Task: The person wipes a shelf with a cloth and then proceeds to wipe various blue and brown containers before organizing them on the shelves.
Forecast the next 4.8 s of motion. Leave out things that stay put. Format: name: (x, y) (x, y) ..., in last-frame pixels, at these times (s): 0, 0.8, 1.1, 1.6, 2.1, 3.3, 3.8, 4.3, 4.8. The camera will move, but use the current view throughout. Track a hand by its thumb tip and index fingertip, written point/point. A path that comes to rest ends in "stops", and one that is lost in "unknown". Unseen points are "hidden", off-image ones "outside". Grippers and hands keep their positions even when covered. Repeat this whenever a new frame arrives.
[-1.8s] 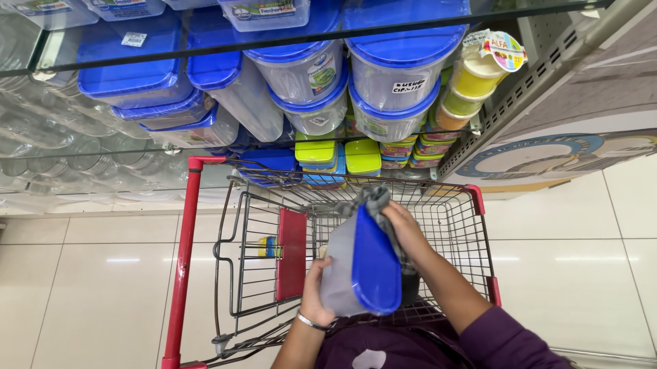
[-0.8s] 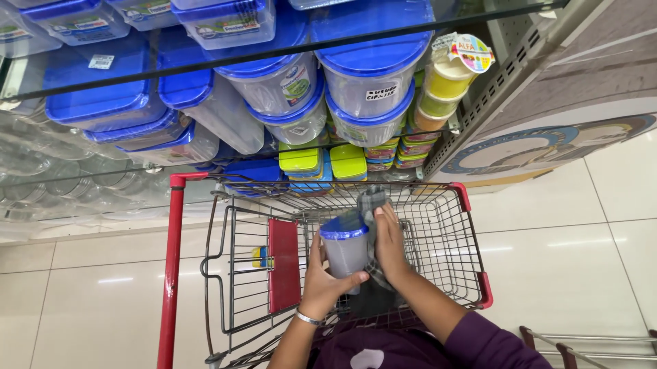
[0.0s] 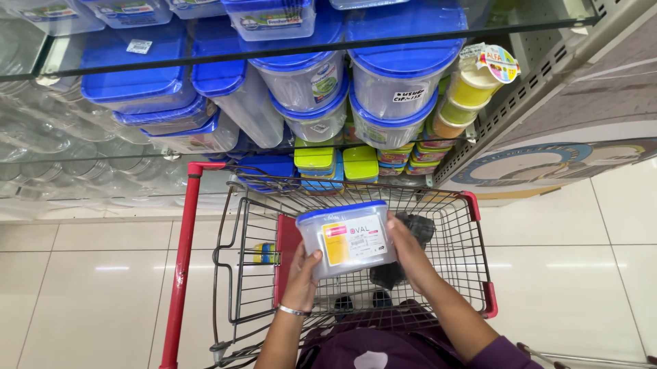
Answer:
clear oval container with blue lid: (346, 239) (329, 179) (293, 90) hidden hidden outside hidden hidden hidden
left hand: (317, 253)/(314, 235) (288, 205)/(273, 179) (240, 135)/(214, 94) outside outside outside unknown
right hand: (389, 224)/(383, 213) (366, 185)/(388, 140) (357, 96)/(395, 15) unknown

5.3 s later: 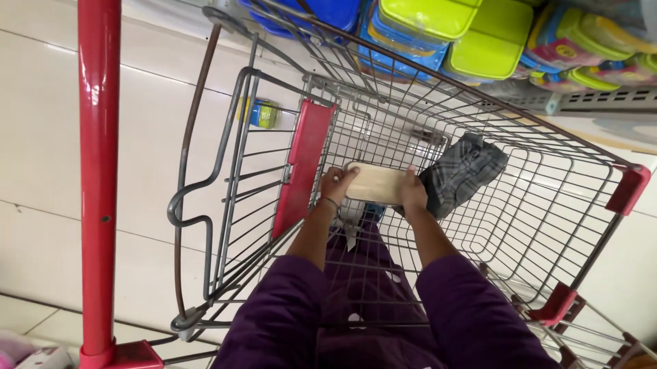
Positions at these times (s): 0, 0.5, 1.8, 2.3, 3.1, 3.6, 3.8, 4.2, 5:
dark grey checked cloth: (459, 174) (438, 187) (488, 212) (493, 224) (428, 210) (456, 188) (399, 245) (477, 169) (442, 160)
brown container with cream lid: (376, 183) (376, 166) outside (478, 302) (437, 359) (462, 310) (459, 295) (452, 314) (459, 334)
left hand: (357, 172)/(342, 178) (371, 184)/(362, 172) outside (412, 327)/(385, 251) (436, 323)/(456, 265) (437, 289)/(405, 206) (448, 309)/(430, 215) (424, 283)/(463, 279) (441, 306)/(473, 287)
right hand: (409, 167)/(410, 173) (430, 197)/(445, 195) (542, 303)/(531, 266) (571, 315)/(562, 260) (475, 356)/(526, 343) (593, 313)/(579, 263) outside/(534, 353) (656, 300)/(633, 254) (598, 310)/(629, 273)

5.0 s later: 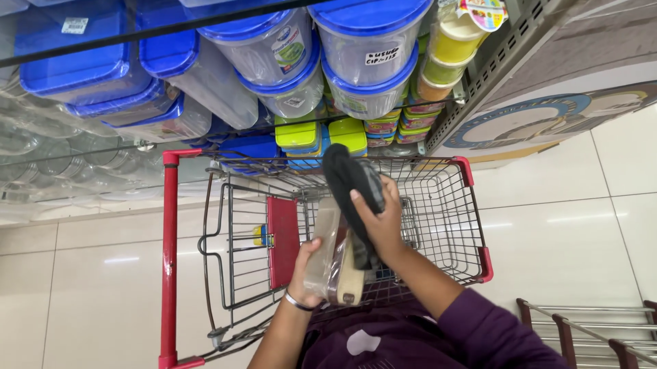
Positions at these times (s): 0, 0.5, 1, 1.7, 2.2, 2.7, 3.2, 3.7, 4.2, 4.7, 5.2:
dark grey checked cloth: (352, 195) (362, 204) (382, 202) (382, 202) (382, 202) (382, 202) hidden hidden hidden hidden hidden
brown container with cream lid: (337, 253) (336, 247) (343, 249) (341, 235) (339, 227) (281, 142) outside hidden hidden hidden hidden
left hand: (317, 238)/(345, 233) (310, 234)/(340, 223) (323, 233)/(350, 230) (322, 239)/(303, 229) (312, 229)/(301, 223) (244, 153)/(234, 130) outside unknown
right hand: (350, 198)/(362, 182) (358, 208)/(373, 195) (373, 221)/(357, 220) (376, 215)/(365, 226) (363, 219)/(364, 219) (326, 139)/(333, 111) unknown

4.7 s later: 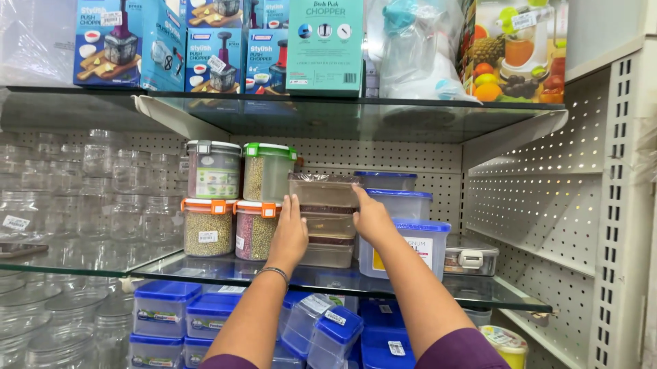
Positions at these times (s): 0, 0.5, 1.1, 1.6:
left hand: (303, 218)/(293, 195) (308, 226)/(295, 201) (314, 229)/(302, 204) (314, 226)/(302, 202)
right hand: (355, 213)/(355, 184) (347, 223)/(352, 185) (341, 228)/(338, 199) (338, 228)/(335, 200)

